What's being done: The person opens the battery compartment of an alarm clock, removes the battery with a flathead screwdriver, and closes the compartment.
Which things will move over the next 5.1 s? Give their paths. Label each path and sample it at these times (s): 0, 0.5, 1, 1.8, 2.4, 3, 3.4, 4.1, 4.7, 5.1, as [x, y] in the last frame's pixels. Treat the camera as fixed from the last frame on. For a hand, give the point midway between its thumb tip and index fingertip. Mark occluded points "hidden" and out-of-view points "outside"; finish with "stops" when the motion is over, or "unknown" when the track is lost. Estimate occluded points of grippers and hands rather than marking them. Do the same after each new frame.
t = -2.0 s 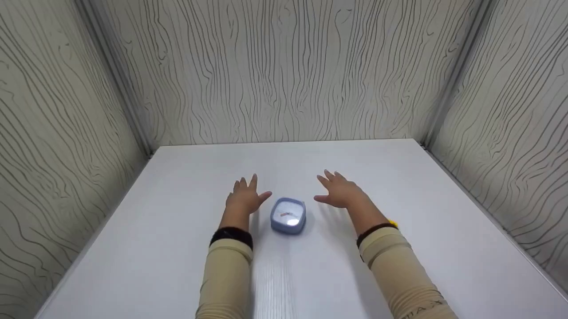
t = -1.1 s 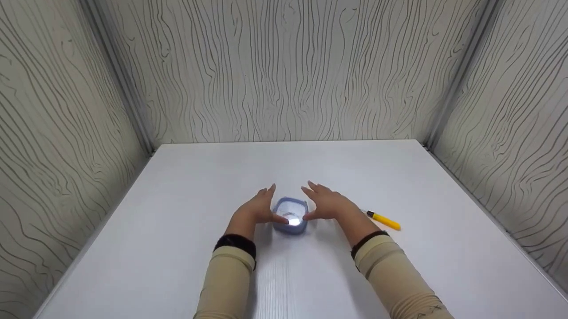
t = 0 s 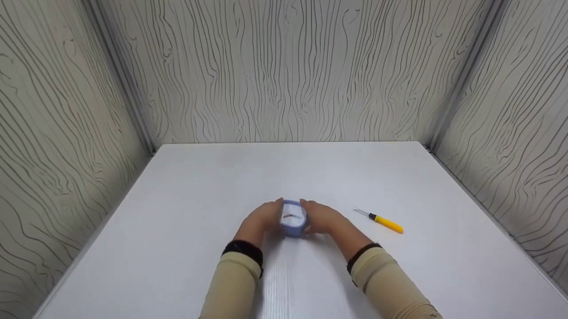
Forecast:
blue alarm clock: [293, 218] [294, 219] [299, 212] [306, 213] [307, 212] [309, 210] [309, 207] [313, 208] [316, 221] [316, 230]
blue battery cover: hidden hidden hidden hidden hidden hidden hidden [318, 224] [319, 232] [319, 242]
left hand: [290, 221] [291, 220] [299, 216] [308, 226] [308, 223] [307, 222] [309, 220] [314, 218] [314, 230] [314, 239]
right hand: [309, 224] [309, 227] [313, 221] [319, 223] [320, 219] [324, 217] [325, 214] [328, 214] [329, 224] [329, 237]

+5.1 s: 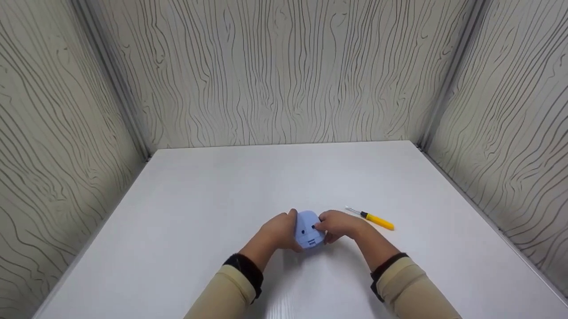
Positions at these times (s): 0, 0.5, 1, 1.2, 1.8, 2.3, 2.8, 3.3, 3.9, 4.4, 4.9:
blue battery cover: [311, 241] [311, 244] [310, 244] [310, 244] [309, 244] [310, 244] [310, 243] [308, 241] [307, 240] [327, 218] [340, 211]
left hand: [306, 238] [305, 243] [304, 245] [305, 245] [305, 245] [304, 248] stops
right hand: [321, 236] [321, 240] [320, 235] [319, 232] [312, 243] [311, 245] [311, 245] [313, 247] [317, 243] [337, 226] [350, 220]

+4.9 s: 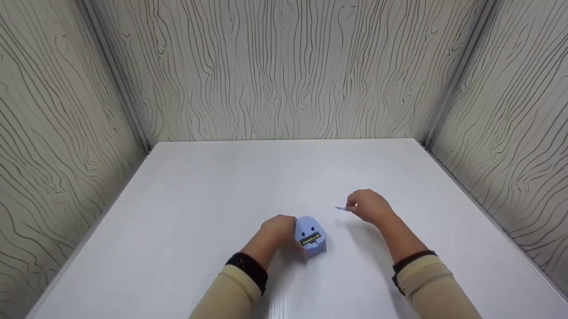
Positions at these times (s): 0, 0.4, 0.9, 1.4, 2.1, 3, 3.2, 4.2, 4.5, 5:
yellow-handled flathead screwdriver: [381, 219] [381, 219] [381, 219] [381, 219] [381, 219] [381, 219] [381, 218] [375, 214] [366, 212] [354, 217]
blue battery cover: [343, 209] [343, 218] [343, 224] stops
right hand: [354, 218] [355, 226] [354, 233] [353, 232] [366, 220] [385, 223] [387, 228] [380, 222] [369, 221] [356, 220]

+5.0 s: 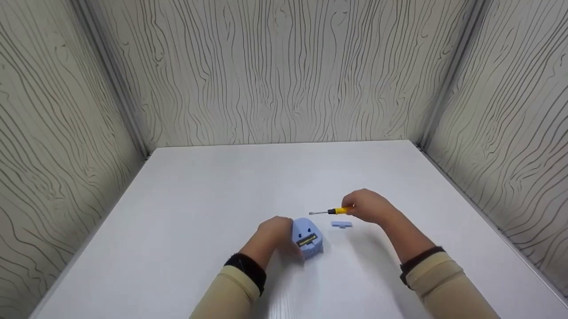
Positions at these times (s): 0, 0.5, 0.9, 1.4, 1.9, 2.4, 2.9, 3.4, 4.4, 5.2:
yellow-handled flathead screwdriver: [340, 211] [337, 211] [335, 212] [334, 214] [329, 215] [328, 214] [336, 212] [342, 220] [343, 225] [347, 220]
right hand: [351, 220] [347, 220] [346, 221] [344, 222] [341, 223] [340, 222] [345, 222] [351, 229] [352, 233] [358, 229]

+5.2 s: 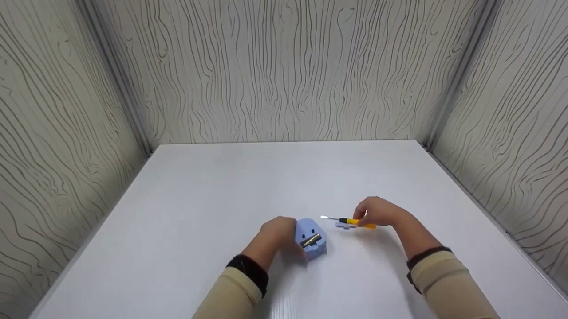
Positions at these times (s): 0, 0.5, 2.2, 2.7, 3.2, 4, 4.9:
yellow-handled flathead screwdriver: [351, 222] [363, 212] hidden [375, 223] [381, 227] stops
right hand: [362, 231] [375, 222] unknown

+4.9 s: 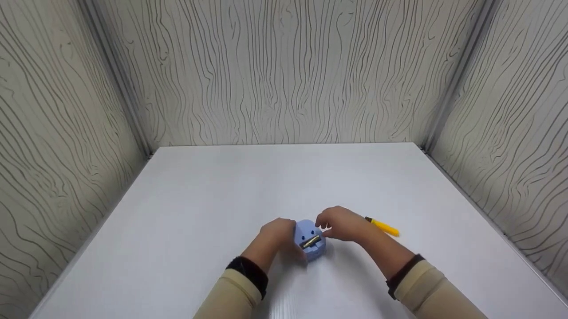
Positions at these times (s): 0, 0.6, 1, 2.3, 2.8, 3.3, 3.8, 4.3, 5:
black and gold battery: [311, 241] [311, 241] [310, 242] [323, 220] [332, 209] [336, 213] [340, 217] stops
right hand: [326, 239] [323, 246] [322, 246] [336, 228] [346, 217] [350, 221] [354, 224] [353, 222] [352, 235]

